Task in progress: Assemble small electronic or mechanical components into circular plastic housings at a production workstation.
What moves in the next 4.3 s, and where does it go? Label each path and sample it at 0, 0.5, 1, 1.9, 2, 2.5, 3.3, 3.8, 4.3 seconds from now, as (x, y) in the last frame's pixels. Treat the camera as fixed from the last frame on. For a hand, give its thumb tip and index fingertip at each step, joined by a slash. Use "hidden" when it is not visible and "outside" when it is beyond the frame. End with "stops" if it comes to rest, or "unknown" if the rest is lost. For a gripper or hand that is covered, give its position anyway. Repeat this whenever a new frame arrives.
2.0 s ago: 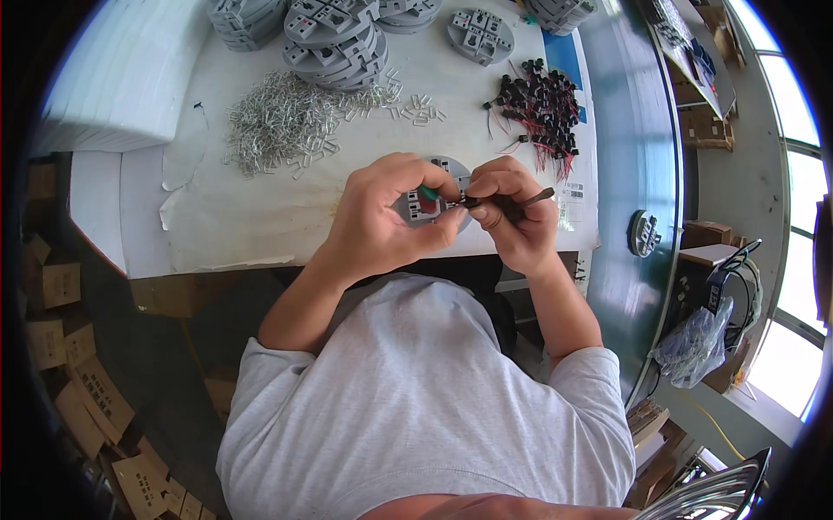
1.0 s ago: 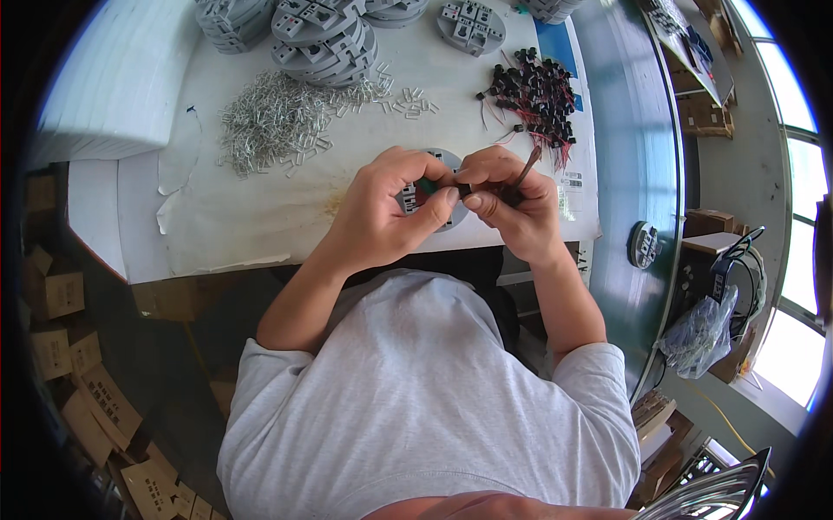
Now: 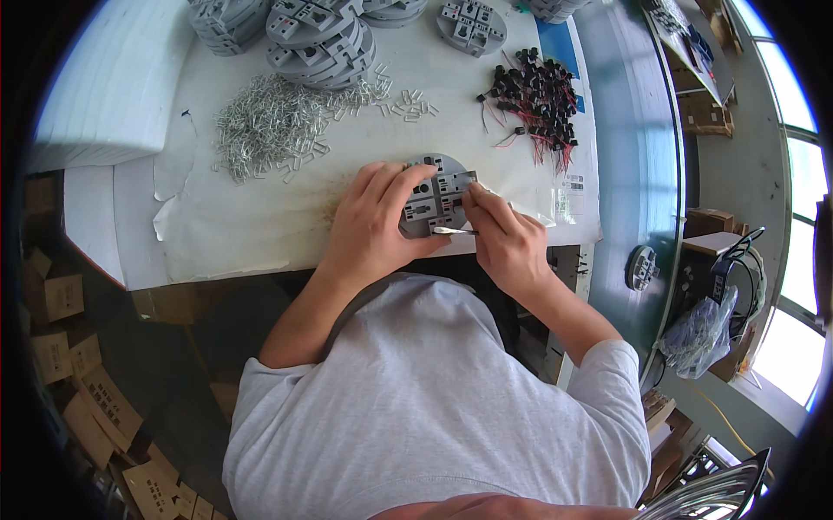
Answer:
metal tweezers: (463, 231) (476, 217) (464, 221) (490, 207) (476, 213) (458, 215) (461, 205) (549, 183) (531, 206)
right hand: (477, 219)/(464, 204) (480, 210)/(465, 196) (477, 209)/(469, 197) (482, 209)/(470, 194) (481, 210)/(470, 197) (480, 211)/(473, 201) (478, 206)/(467, 195) (526, 158)/(500, 203) (509, 172)/(488, 213)

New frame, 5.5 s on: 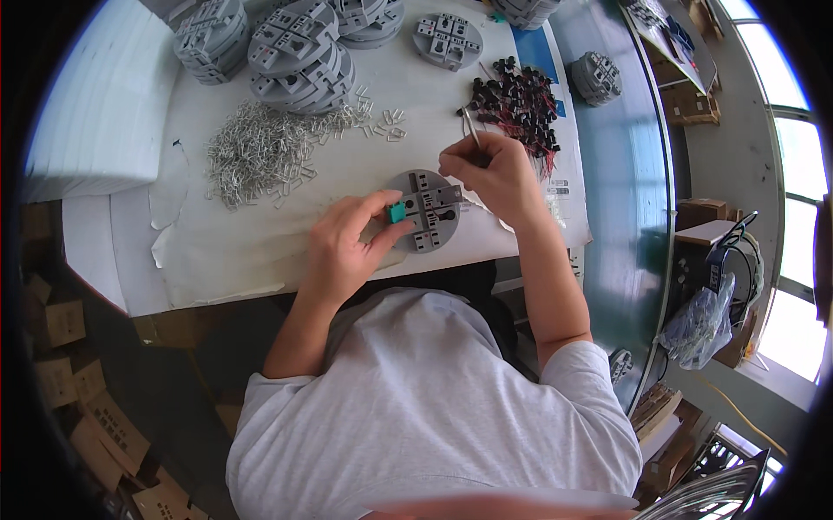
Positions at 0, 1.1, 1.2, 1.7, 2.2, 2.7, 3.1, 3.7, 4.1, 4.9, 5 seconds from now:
metal tweezers: (472, 134) (437, 152) (432, 153) (441, 141) (523, 138) (429, 201) (419, 212) hidden hidden (404, 204) (403, 204)
small green tool: (396, 212) (398, 191) (398, 188) (398, 188) (399, 187) hidden hidden hidden hidden hidden hidden
round gray plastic housing: (423, 211) (422, 216) (422, 215) (431, 218) (435, 224) (409, 204) (405, 207) (399, 205) (407, 212) (405, 203) (404, 203)
left hand: (399, 219)/(393, 191) (399, 203)/(399, 182) (400, 198)/(398, 177) (420, 198)/(423, 170) (419, 253)/(439, 192) (410, 246)/(381, 168) (416, 254)/(385, 172) (419, 248)/(387, 168) (420, 246)/(390, 169) (416, 249)/(382, 167) (421, 249)/(381, 167)
right hand: (442, 164)/(445, 160) (421, 176)/(434, 180) (420, 167)/(434, 177) (438, 150)/(433, 168) (524, 144)/(490, 152) (435, 209)/(460, 208) (430, 214)/(458, 215) (436, 212)/(459, 217) (427, 211)/(451, 214) (420, 209)/(449, 207) (419, 208)/(449, 207)

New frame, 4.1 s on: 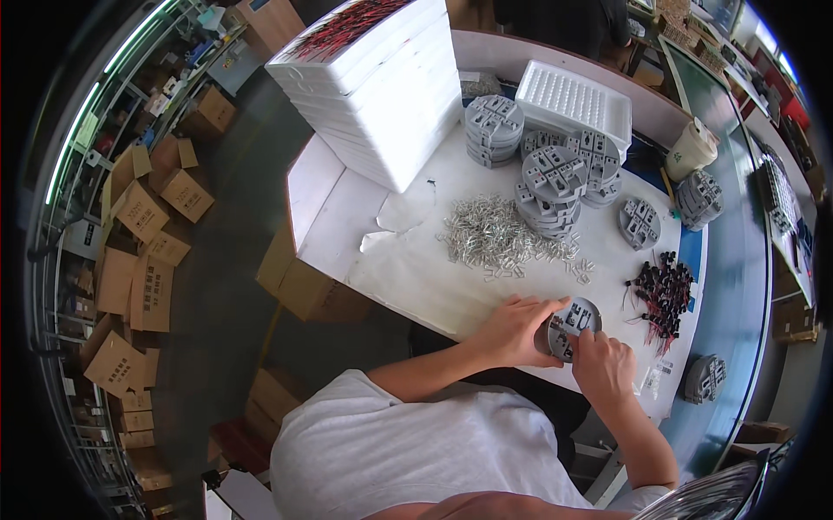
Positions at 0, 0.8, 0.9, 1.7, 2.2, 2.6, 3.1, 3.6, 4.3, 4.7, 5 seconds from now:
metal tweezers: hidden (564, 326) (563, 326) (563, 335) (563, 330) (532, 358) hidden hidden (661, 228) (684, 230) (592, 328)
round gray plastic housing: (573, 329) (574, 323) (575, 322) (578, 322) (575, 322) (564, 325) (738, 369) (734, 390) stops
stack of gray round housings: (703, 378) (703, 378) (703, 378) (703, 378) (703, 378) (703, 378) (703, 378) (687, 434) (644, 213) stops
round gray plastic housing: hidden hidden hidden hidden hidden hidden hidden hidden (645, 205) (664, 192) (547, 314)
left hand: (556, 362)/(568, 298) (552, 362)/(564, 293) (557, 363)/(564, 293) (555, 363)/(565, 294) (551, 363)/(564, 292) (528, 318)/(538, 295) (560, 327)/(571, 325) (569, 342)/(577, 341) (573, 348)/(583, 342) (560, 344)/(572, 321) (534, 340)/(548, 278)
right hand: (573, 341)/(587, 350) (573, 334)/(591, 343) (573, 334)/(591, 343) (572, 338)/(590, 346) (574, 340)/(592, 348) (533, 370)/(558, 342) (738, 373)/(743, 381) (647, 446)/(699, 429) (636, 236)/(666, 208) (660, 231)/(663, 224) (591, 322)/(586, 314)

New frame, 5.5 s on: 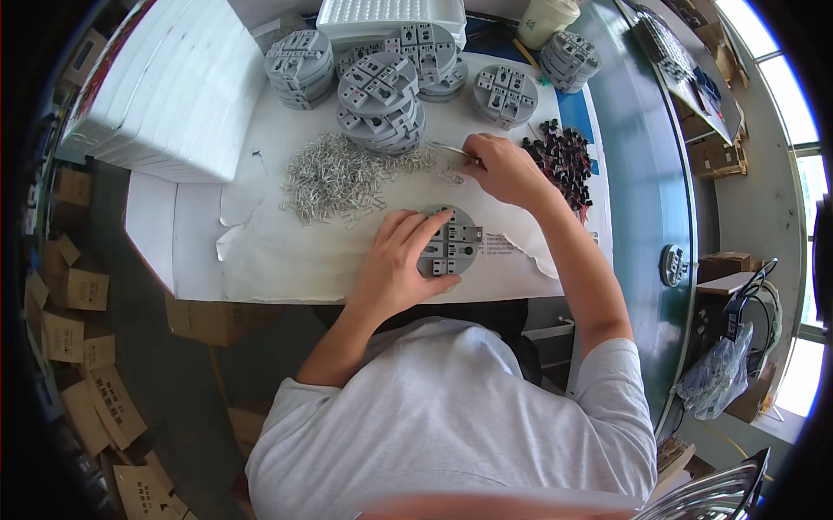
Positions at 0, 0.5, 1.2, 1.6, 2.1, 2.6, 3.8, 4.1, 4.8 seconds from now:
metal tweezers: (458, 152) (484, 151) (476, 182) (464, 188) (479, 188) (478, 184) (494, 175) (490, 176) (542, 173)
small green tool: hidden hidden hidden hidden (426, 215) (423, 214) (450, 211) (449, 210) (460, 210)
left hand: (449, 278)/(447, 212) (453, 275)/(452, 215) (455, 274)/(449, 209) (452, 275)/(446, 209) (452, 254)/(434, 202) (442, 241)/(431, 200) (454, 219)/(449, 203) (454, 232)/(448, 194) (484, 244)/(470, 182)
right hand: (466, 170)/(469, 157) (470, 166)/(471, 155) (470, 196)/(480, 192) (459, 207)/(474, 204) (459, 211)/(472, 211) (453, 210)/(467, 206) (473, 190)/(477, 205) (479, 189)/(478, 201) (502, 191)/(499, 181)

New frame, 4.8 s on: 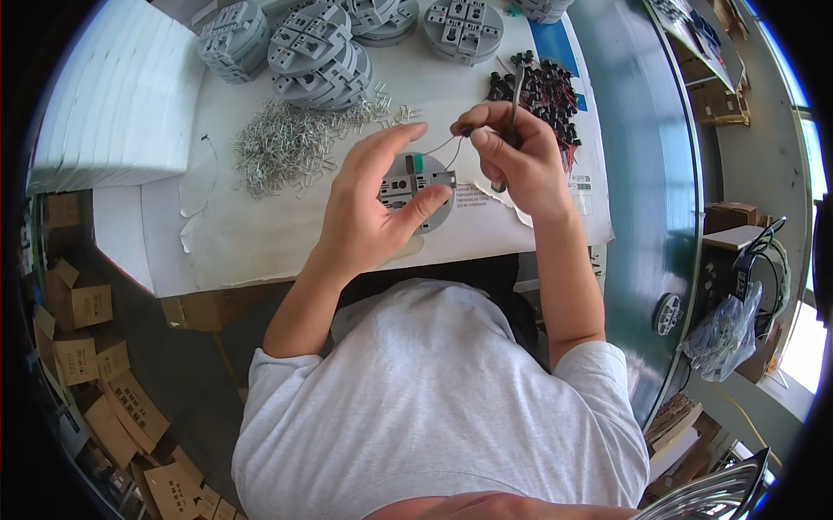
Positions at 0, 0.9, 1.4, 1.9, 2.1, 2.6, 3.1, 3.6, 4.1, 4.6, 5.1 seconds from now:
metal tweezers: (514, 110) (448, 199) (444, 222) (500, 224) (520, 187) (443, 210) (439, 209) (436, 212) (423, 206) (443, 206) (603, 126)
small green tool: (416, 162) (416, 162) (418, 161) (400, 173) (392, 179) hidden hidden hidden hidden hidden hidden
round gray plastic housing: (415, 192) (421, 195) (418, 193) (428, 199) (431, 194) (444, 202) (443, 200) (443, 201) (443, 200) (443, 199) (626, 142)
black component with red wires: (465, 131) (438, 191) (442, 196) (442, 209) hidden hidden hidden hidden hidden hidden hidden
left hand: (448, 198)/(422, 128) (423, 215)/(413, 183) (428, 222)/(407, 159) (432, 228)/(442, 147) (442, 230)/(444, 156) (439, 249)/(421, 160) (443, 249)/(420, 161) (445, 250)/(418, 161) (446, 250)/(418, 162) (434, 241)/(416, 166) (420, 188)/(433, 180)
right hand: (467, 134)/(464, 123) (459, 202)/(448, 188) (459, 213)/(444, 197) (471, 209)/(461, 185) (504, 186)/(488, 177) (453, 210)/(483, 221) (449, 212)/(480, 221) (445, 213)/(476, 221) (440, 211)/(474, 218) (455, 218)/(484, 212) (602, 152)/(630, 129)

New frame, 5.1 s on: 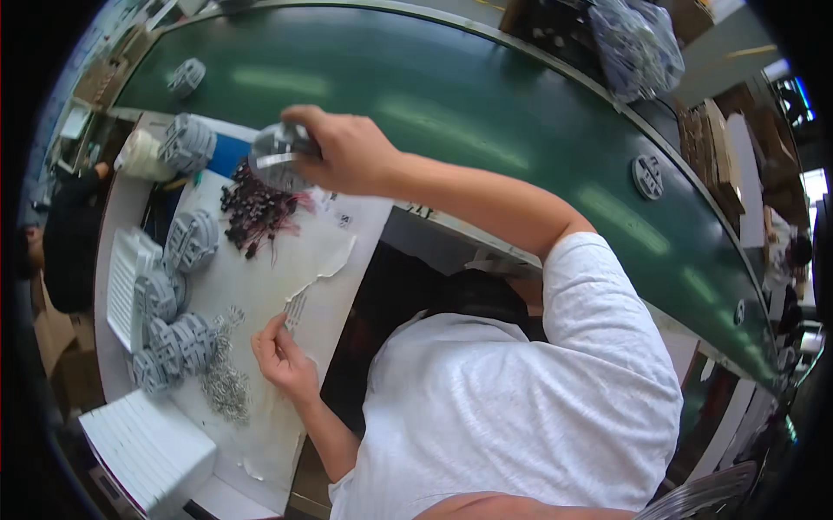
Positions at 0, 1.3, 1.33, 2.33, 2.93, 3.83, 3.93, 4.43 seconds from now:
metal tweezers: (284, 159) hidden hidden hidden (249, 36) (183, 206) (172, 197) (253, 252)
small green tool: hidden hidden hidden (293, 368) (294, 365) (288, 361) (280, 363) (279, 347)
round gray plastic housing: (284, 156) (441, 76) stops
stack of gray round housings: (186, 78) (186, 78) (186, 78) (214, 72) (237, 57) (179, 242) stops
round gray plastic housing: hidden hidden hidden (215, 65) (239, 50) (172, 224) (154, 215) (287, 342)
left hand: (285, 326)/(285, 314) (340, 299)/(339, 289) (339, 299)/(337, 288) (300, 362)/(289, 357) (299, 360)/(288, 356) (296, 356)/(280, 352) (295, 358)/(272, 354) (323, 358)/(264, 343)
right hand: (309, 166)/(299, 124) (627, 136)/(629, 120) (592, 115)/(590, 102) (219, 76)/(219, 45) (249, 80)/(243, 46) (192, 225)/(184, 219) (178, 217)/(173, 212) (269, 271)/(258, 265)

